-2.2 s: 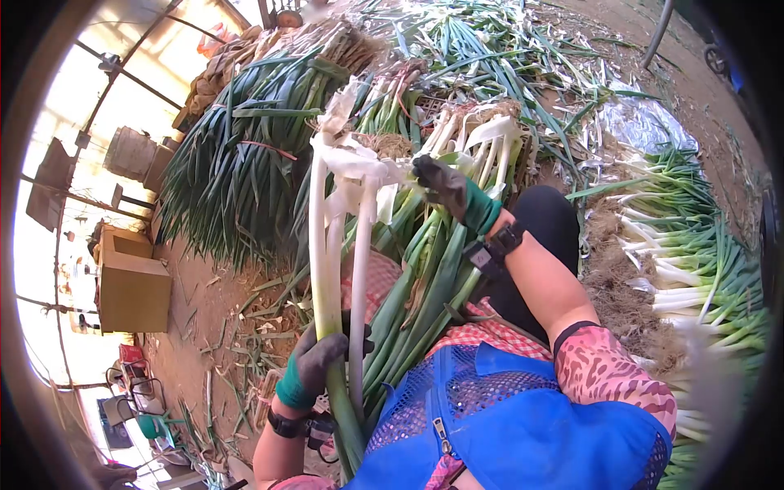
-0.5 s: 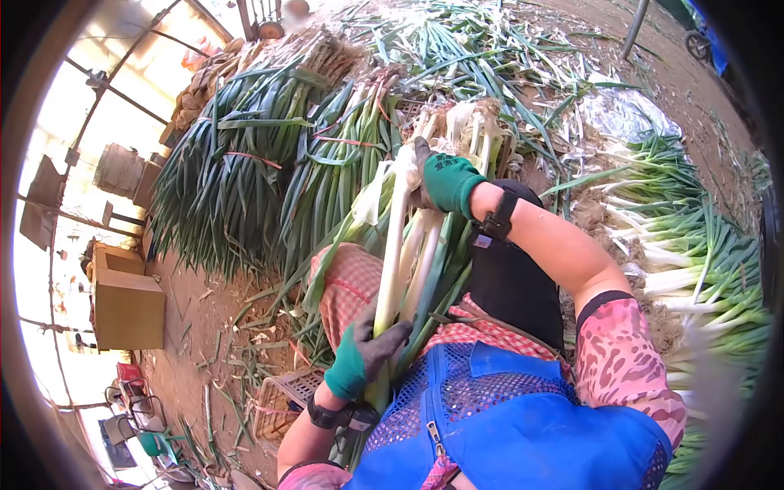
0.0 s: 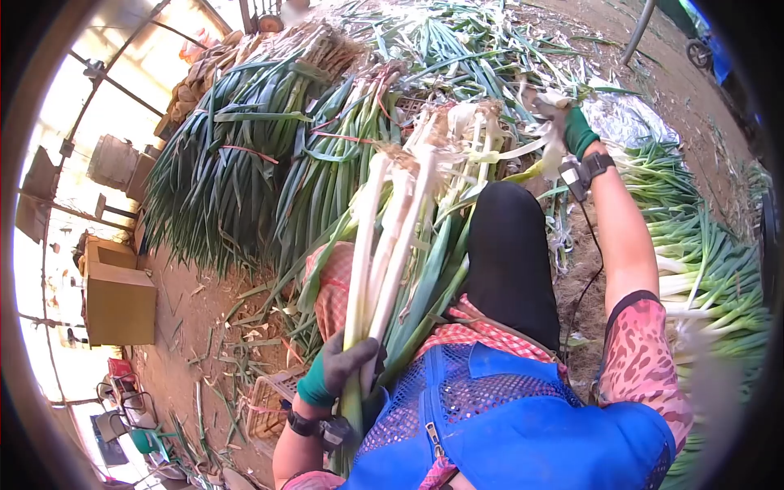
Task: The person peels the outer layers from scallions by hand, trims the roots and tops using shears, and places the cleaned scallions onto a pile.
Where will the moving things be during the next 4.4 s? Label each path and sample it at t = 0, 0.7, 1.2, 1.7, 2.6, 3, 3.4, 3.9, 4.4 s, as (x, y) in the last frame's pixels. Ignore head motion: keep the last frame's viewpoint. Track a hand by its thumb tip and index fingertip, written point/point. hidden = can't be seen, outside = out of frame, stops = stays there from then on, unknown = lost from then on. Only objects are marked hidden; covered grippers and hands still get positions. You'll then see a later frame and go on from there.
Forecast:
bunch of white-stalked scallions: (361, 333) (369, 332) (360, 329) (355, 331) (366, 332) (375, 330) (388, 323) (381, 326) (375, 329)
papery scallion outer skins: (545, 129) (468, 124) (442, 176) (468, 123) (487, 118) (464, 130) (421, 186) (495, 128) (446, 195)
left hand: (373, 345)/(381, 337) (381, 336)/(383, 338) (369, 327)/(381, 317) (365, 328)/(376, 317) (383, 332)/(380, 323) (388, 335)/(373, 311) (397, 336)/(376, 314) (392, 338)/(372, 315) (391, 335)/(384, 318)
right hand: (535, 103)/(531, 100) (479, 104)/(481, 105) (445, 194)/(438, 196) (474, 106)/(459, 101) (473, 143)/(459, 118) (445, 122)/(445, 116) (429, 203)/(438, 180) (481, 123)/(484, 119) (430, 195)/(423, 185)

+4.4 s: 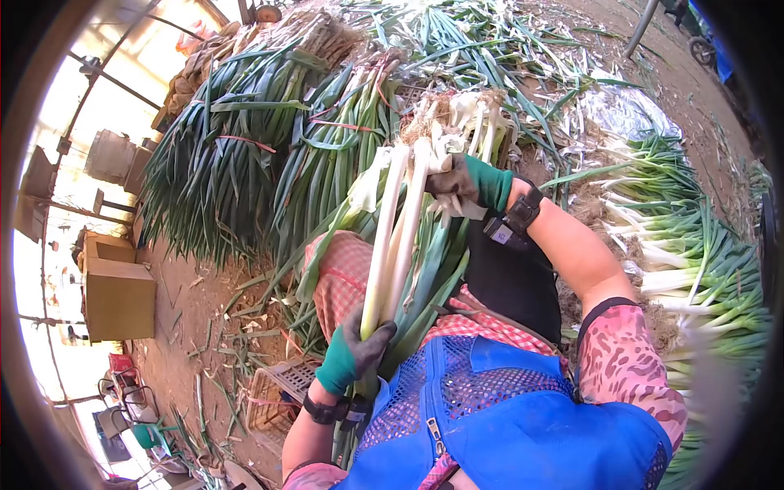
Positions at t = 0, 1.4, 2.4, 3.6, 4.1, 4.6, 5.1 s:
bunch of white-stalked scallions: (374, 321) (157, 281) (153, 287) hidden hidden (726, 379) (723, 373)
papery scallion outer skins: (447, 184) (546, 109) outside hidden hidden hidden hidden
left hand: (390, 326)/(383, 309) (113, 229)/(123, 213) (168, 281)/(158, 267) (213, 98)/(222, 92) (270, 102)/(276, 99) (430, 185)/(428, 185) (445, 210)/(436, 204)
right hand: (431, 183)/(423, 173) (554, 96)/(547, 88) outside unknown

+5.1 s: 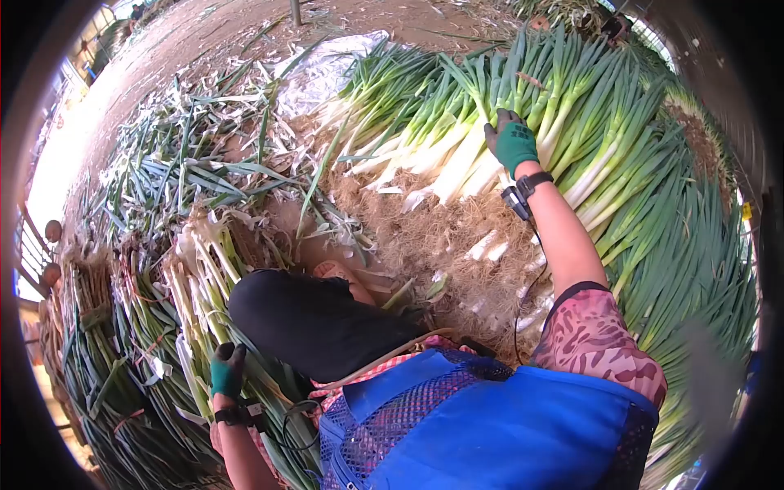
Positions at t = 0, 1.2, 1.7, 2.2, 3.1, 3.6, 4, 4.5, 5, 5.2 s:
bunch of scallions with loose leaves: hidden (228, 315) (208, 325) (216, 319) (199, 330) (200, 359) (164, 393) (159, 423) (135, 452) (148, 449)
small bunch of yellow-green scallions: hidden hidden hidden hidden hidden (179, 306) (179, 306) (172, 303) (99, 300) (116, 219)
left hand: (242, 348)/(237, 345) (232, 383)/(233, 383) (213, 346)/(214, 340) (196, 347)/(187, 345) (173, 325)/(176, 317) (219, 345)/(207, 334) (152, 375)/(158, 369) (159, 415)/(153, 402) (122, 439)/(113, 423) (134, 436)/(126, 423)
right hand: (487, 126)/(500, 115) (244, 317)/(250, 302) (209, 331)/(207, 334) (223, 303)/(215, 312) (198, 323)/(194, 329) (181, 333)/(178, 329) (207, 257)/(211, 266) (193, 277)/(208, 263) (94, 183)/(93, 168) (87, 78)/(88, 68)

